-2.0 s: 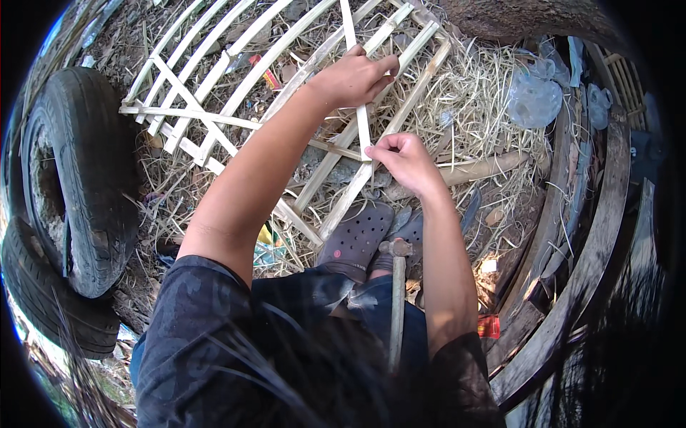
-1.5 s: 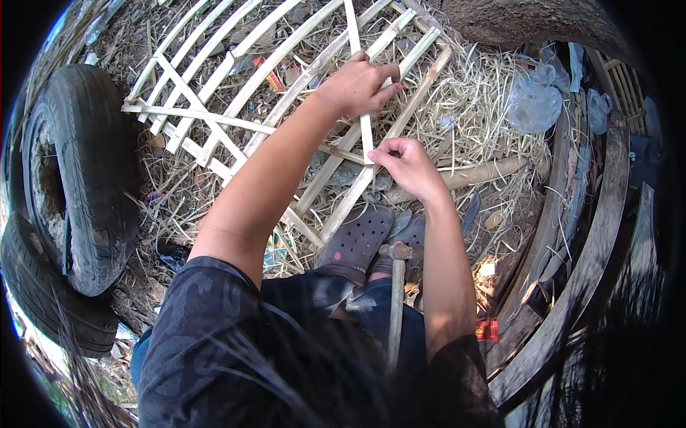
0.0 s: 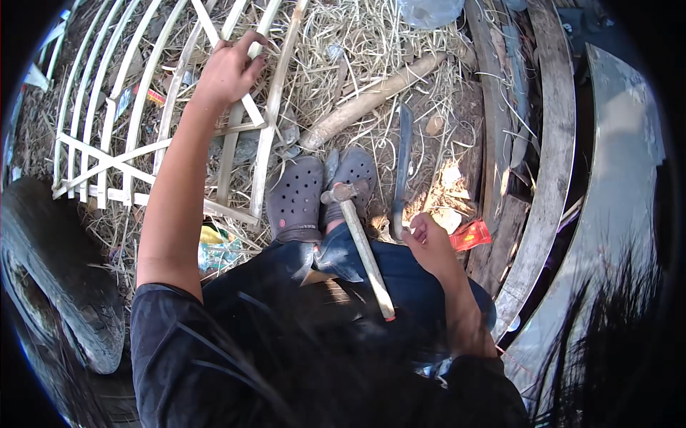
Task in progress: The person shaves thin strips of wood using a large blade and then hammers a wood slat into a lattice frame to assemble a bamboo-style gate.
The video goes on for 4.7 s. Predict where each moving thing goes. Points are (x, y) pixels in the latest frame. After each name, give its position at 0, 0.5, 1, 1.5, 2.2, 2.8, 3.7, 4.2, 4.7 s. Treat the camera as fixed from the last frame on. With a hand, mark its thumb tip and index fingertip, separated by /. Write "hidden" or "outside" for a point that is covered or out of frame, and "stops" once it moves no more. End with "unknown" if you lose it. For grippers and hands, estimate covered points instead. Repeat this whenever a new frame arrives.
hammer with pale wooden handle: (361, 244) (369, 236) (288, 161) (293, 159) (306, 145) (310, 142) (297, 144) (290, 143) (300, 136)
right hand: (403, 236)/(414, 230) (364, 252)/(371, 252) (299, 199)/(311, 211) (305, 180)/(319, 198) (323, 172)/(331, 197) (326, 160)/(328, 191) (312, 150)/(317, 179) (307, 151)/(314, 180) (317, 143)/(319, 172)

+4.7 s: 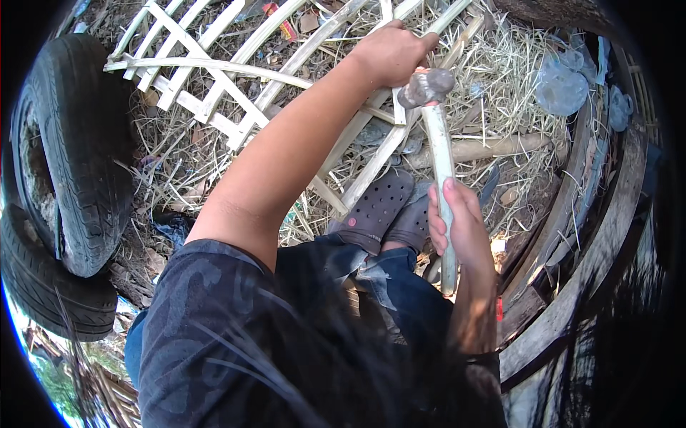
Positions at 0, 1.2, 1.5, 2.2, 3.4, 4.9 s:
bamboo lattice frame: (296, 64) (296, 64) (296, 64) (296, 64) (296, 64) (311, 15)
hammer with pale wooden handle: (442, 160) (453, 158) (455, 165) (465, 164) (473, 178) (479, 291)
thin bamboo brace slat: (388, 24) (392, 25) (393, 23) (390, 23) (384, 25) outside
left hand: (419, 60)/(423, 45) (427, 35)/(425, 15) (424, 34)/(422, 17) (420, 32)/(418, 12) (423, 31)/(425, 6) (348, 305)/(337, 265)
right hand: (449, 174)/(430, 199) (461, 176)/(442, 207) (455, 181)/(436, 208) (469, 179)/(448, 205) (470, 186)/(454, 212) (365, 137)/(400, 140)

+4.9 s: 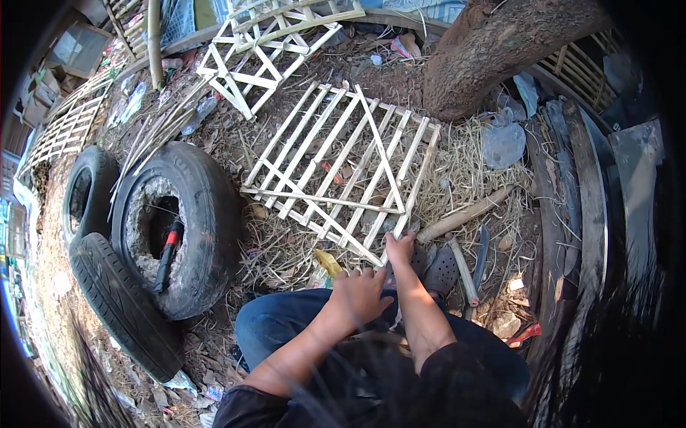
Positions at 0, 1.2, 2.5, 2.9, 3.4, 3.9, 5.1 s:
bamboo lattice frame: (345, 169) (394, 216) (378, 216) (386, 221) (410, 226) (411, 227) (430, 227)
thin bamboo brace slat: (382, 148) (434, 187) (370, 194) (381, 204) (398, 216) (394, 215) (418, 210)
left hand: (389, 299)/(378, 276) (373, 286)/(361, 261) (383, 290)/(374, 267) (382, 287)/(371, 264) (387, 288)/(379, 258) (379, 284)/(368, 258) (347, 240)/(319, 223)
right hand: (388, 234)/(411, 233) (465, 286)/(474, 281) (403, 226)/(406, 218) (422, 235)/(426, 219) (459, 293)/(478, 281) (449, 289)/(462, 279) (496, 279)/(497, 265)

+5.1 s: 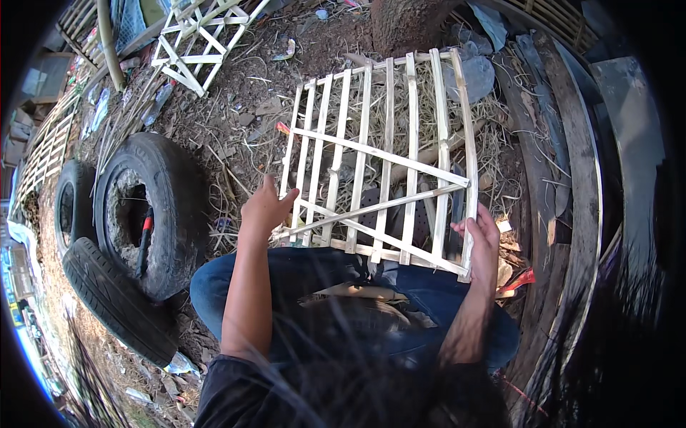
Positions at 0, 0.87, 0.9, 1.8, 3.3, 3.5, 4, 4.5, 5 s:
bamboo lattice frame: (375, 163) (373, 162) (373, 163) (296, 147) (306, 135) (327, 120) (325, 109) (313, 127) (317, 120)
thin bamboo brace slat: (377, 153) (375, 155) (375, 154) (302, 112) (269, 111) (292, 106) (299, 104) (300, 116) (300, 116)
left hand: (296, 191)/(269, 179) (275, 176)/(259, 188) (270, 175)/(255, 188) (122, 225)/(175, 231) (244, 226)/(304, 208) (307, 234)/(331, 218) (357, 266)/(352, 236) (331, 255)/(315, 232) (309, 229)/(287, 204)
right hand: (468, 219)/(468, 203) (462, 221)/(466, 208) (460, 220)/(464, 207) (435, 145)/(433, 143) (388, 143)/(388, 134) (399, 116)/(398, 106) (403, 86)/(398, 80) (382, 141)/(386, 123) (415, 270)/(421, 243)

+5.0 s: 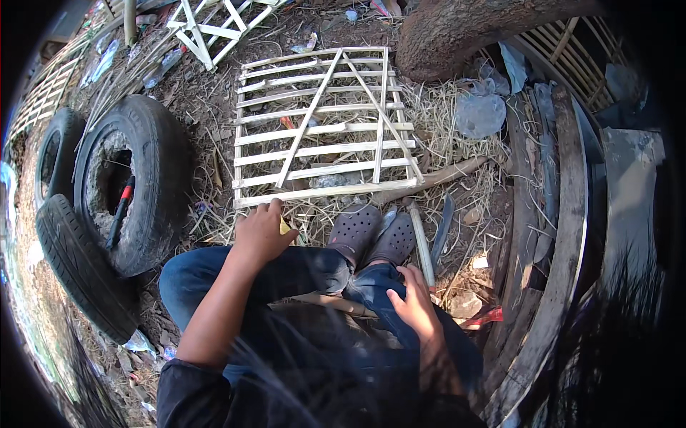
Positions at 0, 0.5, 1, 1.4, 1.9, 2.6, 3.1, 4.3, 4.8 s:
thin bamboo brace slat: (309, 114) (305, 114) (306, 118) (312, 117) (319, 117) (324, 119) stops
left hand: (295, 234)/(277, 204) (267, 190)/(262, 155) (268, 195)/(263, 159) (283, 200)/(275, 160) (292, 207)/(295, 178) (289, 208)/(304, 171) (288, 207)/(306, 172) (287, 204)/(303, 169) (296, 203)/(322, 176)
right hand: (392, 292)/(403, 268) (366, 301)/(372, 276) (365, 296)/(370, 275) (367, 289)/(372, 272) stops

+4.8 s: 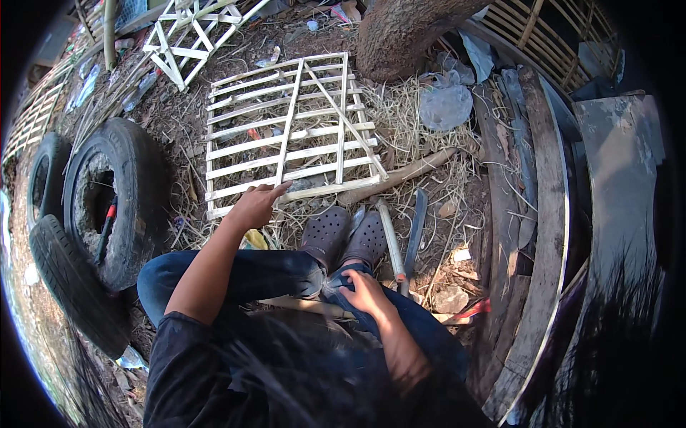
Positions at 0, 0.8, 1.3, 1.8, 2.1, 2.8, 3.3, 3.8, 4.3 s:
left hand: (266, 209)/(288, 181) (261, 196)/(273, 166) (252, 202)/(261, 168) (251, 204)/(258, 169) (248, 205)/(257, 169) (247, 205)/(248, 164) (272, 201)/(268, 173) (292, 231)/(292, 225) (288, 233)/(289, 225)

